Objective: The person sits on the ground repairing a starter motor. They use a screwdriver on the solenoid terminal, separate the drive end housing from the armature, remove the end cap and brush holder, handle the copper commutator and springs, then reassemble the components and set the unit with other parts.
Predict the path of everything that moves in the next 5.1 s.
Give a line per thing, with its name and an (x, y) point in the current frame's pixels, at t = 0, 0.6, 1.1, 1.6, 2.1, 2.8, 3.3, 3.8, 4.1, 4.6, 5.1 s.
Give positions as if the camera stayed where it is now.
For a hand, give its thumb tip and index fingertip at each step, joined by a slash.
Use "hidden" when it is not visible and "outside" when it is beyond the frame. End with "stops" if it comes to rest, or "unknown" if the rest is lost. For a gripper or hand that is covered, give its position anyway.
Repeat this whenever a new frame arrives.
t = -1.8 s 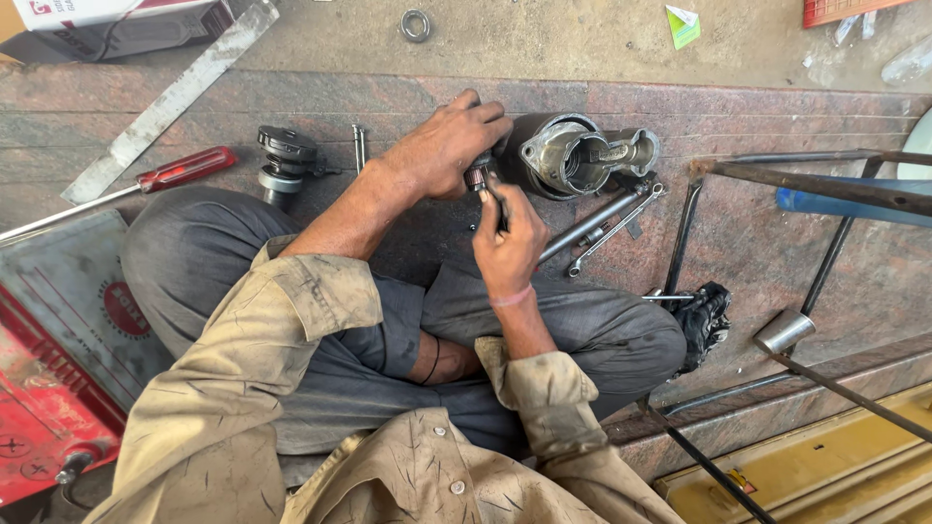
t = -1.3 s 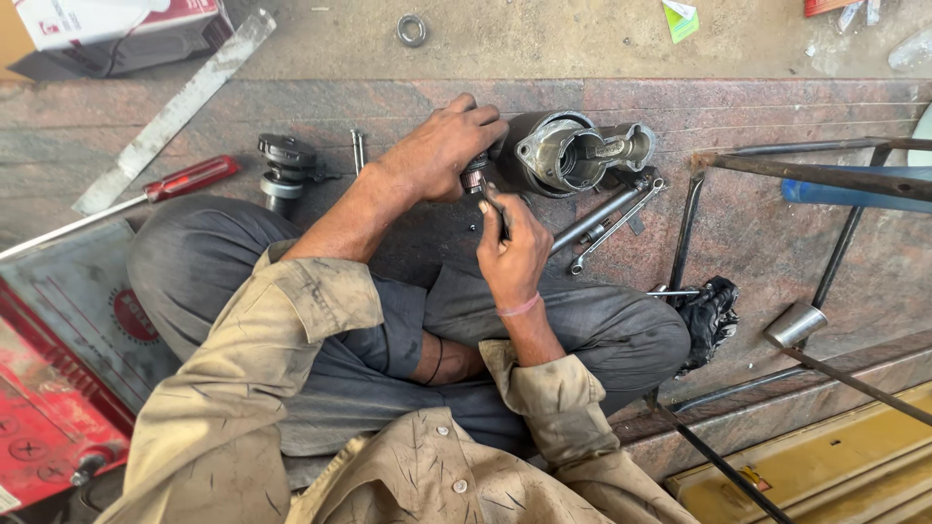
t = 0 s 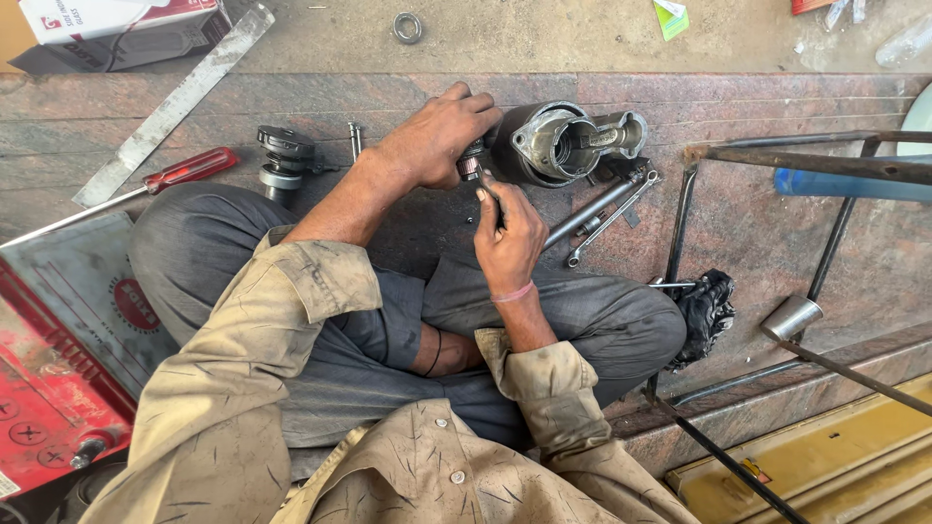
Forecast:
left hand: (450, 175)/(494, 118) (454, 174)/(494, 120) (451, 176)/(494, 121) (456, 173)/(498, 119) (455, 177)/(496, 122) (464, 155)/(491, 123) (445, 161)/(488, 121) (449, 161)/(494, 116) (455, 164)/(495, 114) (454, 169)/(493, 117) (459, 172)/(496, 109)

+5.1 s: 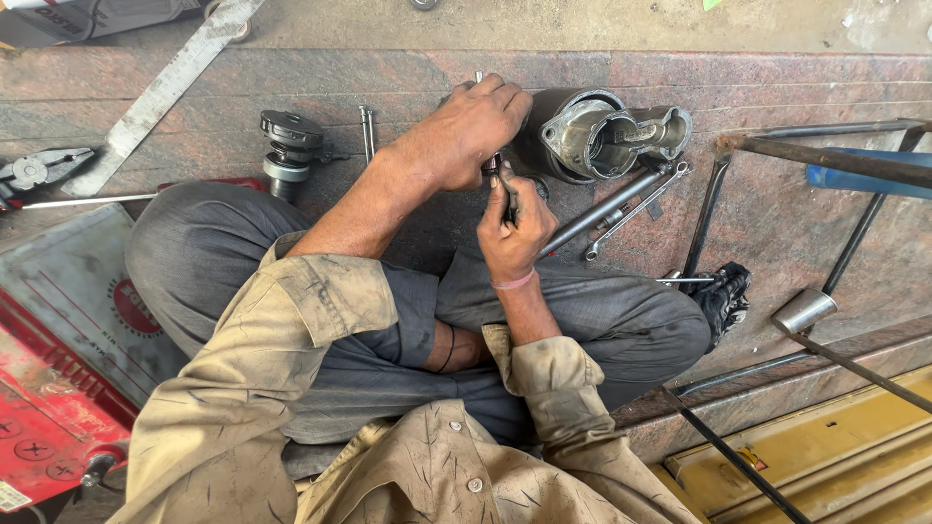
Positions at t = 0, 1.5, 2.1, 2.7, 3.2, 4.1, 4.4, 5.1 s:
right hand: (495, 176)/(501, 173) (499, 186)/(506, 185) (499, 185)/(506, 183) (497, 185)/(505, 182) (511, 187)/(519, 180) (500, 185)/(510, 187) (498, 175)/(506, 176) (497, 184)/(505, 184)

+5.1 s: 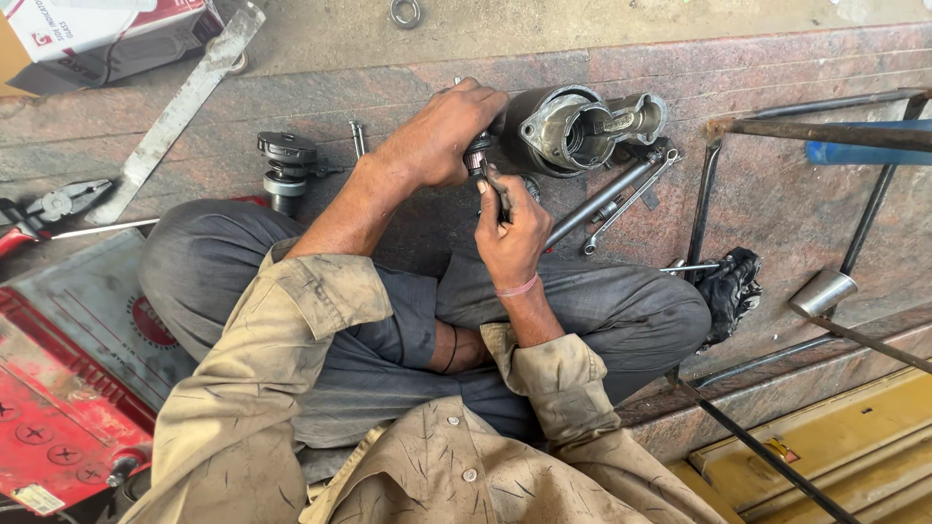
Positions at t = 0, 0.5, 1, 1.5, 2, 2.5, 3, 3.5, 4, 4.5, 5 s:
left hand: (466, 161)/(500, 108) (469, 152)/(497, 118) (467, 153)/(493, 122) (473, 156)/(505, 104) (467, 155)/(497, 109) (466, 157)/(492, 113) (465, 146)/(500, 110) (452, 135)/(487, 118) (452, 163)/(499, 100) (454, 163)/(499, 96) (458, 153)/(495, 99)
right hand: (484, 183)/(492, 182) (500, 185)/(504, 180) (488, 182)/(495, 178) (484, 177)/(492, 178) (481, 170)/(489, 169) (483, 180)/(492, 179) (493, 182)/(499, 179) (491, 178)/(497, 171) (487, 170)/(495, 169) (484, 165)/(492, 164) (485, 161)/(491, 160)

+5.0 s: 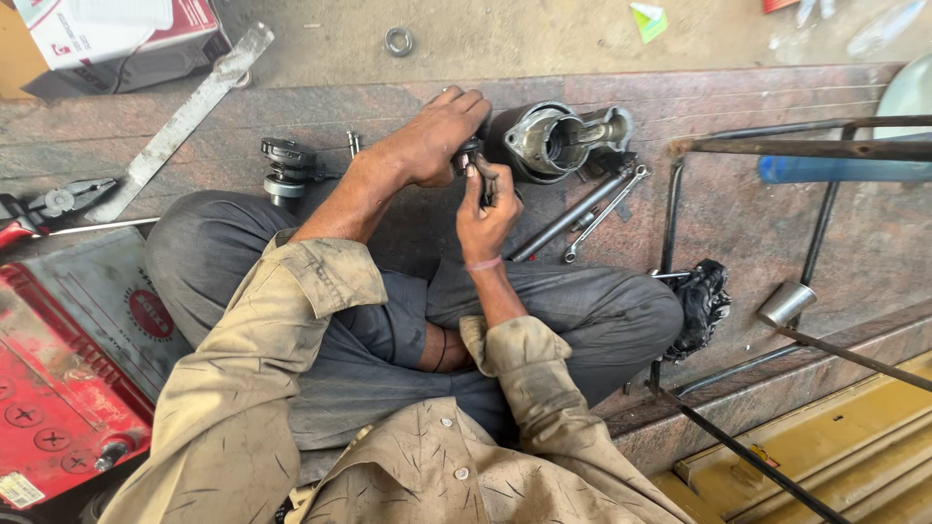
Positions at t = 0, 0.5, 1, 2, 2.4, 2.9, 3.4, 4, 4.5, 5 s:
starter armature with copper commutator: (465, 147) (456, 133) (495, 202) (220, 90) (342, 131) (340, 117) (344, 117) (366, 136) (455, 272) (501, 357)
small dark flat-tipped scraping tool: (485, 180) (477, 235) (516, 232) (598, 226) (678, 244) hidden hidden hidden hidden hidden
left hand: (448, 162)/(482, 114) (436, 150)/(470, 120) (485, 241)/(522, 186) (209, 39)/(204, 24) (378, 97)/(357, 88) (384, 91)/(360, 76) (379, 86)/(365, 83) (406, 116)/(386, 106) (501, 268)/(484, 251) (542, 375)/(532, 341)
right hand: (473, 168)/(479, 167) (470, 222)/(470, 216) (456, 221)/(474, 208) (575, 223)/(596, 203) (660, 235)/(674, 216) (593, 300)/(604, 277) (594, 272)/(603, 251) (622, 313)/(625, 295) (631, 314)/(636, 300) (859, 255)/(865, 231)

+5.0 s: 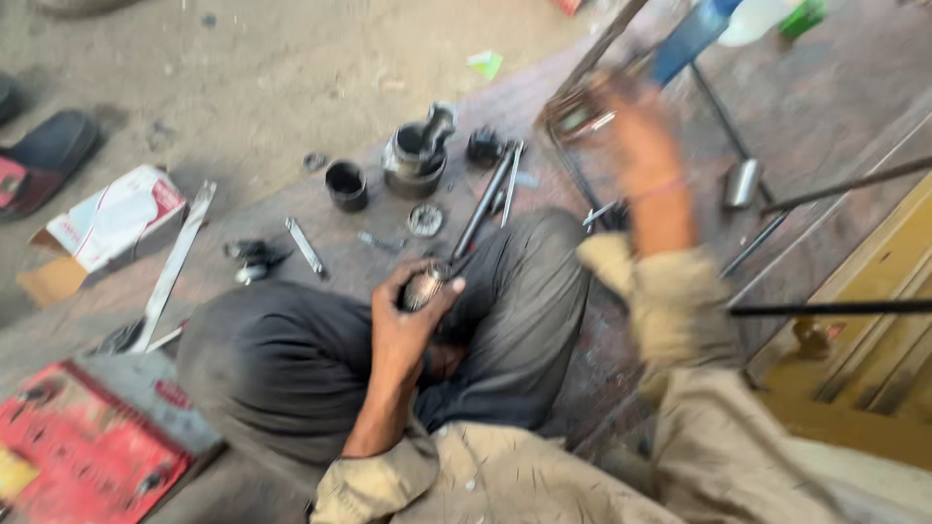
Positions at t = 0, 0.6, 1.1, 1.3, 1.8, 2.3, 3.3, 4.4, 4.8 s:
starter armature with copper commutator: (421, 291) (358, 198) (372, 222) (381, 226) (382, 228) (382, 224) (387, 233) (386, 242) (371, 250)
round brush holder with cable: (580, 115) (423, 192) (428, 195) (428, 196) (403, 203) (402, 200) (410, 205) (393, 223) (384, 230)
left hand: (456, 287)/(442, 272) (386, 197)/(377, 179) (407, 233)/(379, 203) (411, 240)/(384, 209) (419, 245)/(372, 202) (426, 243)/(371, 186) (417, 246)/(347, 164) (415, 259)/(360, 167) (398, 287)/(391, 199)
right hand: (600, 82)/(602, 70) (437, 156)/(420, 171) (423, 208)/(415, 173) (427, 221)/(408, 169) (421, 216)/(414, 175) (410, 215)/(412, 193) (423, 235)/(419, 196) (412, 255)/(388, 201) (390, 270)/(371, 208)

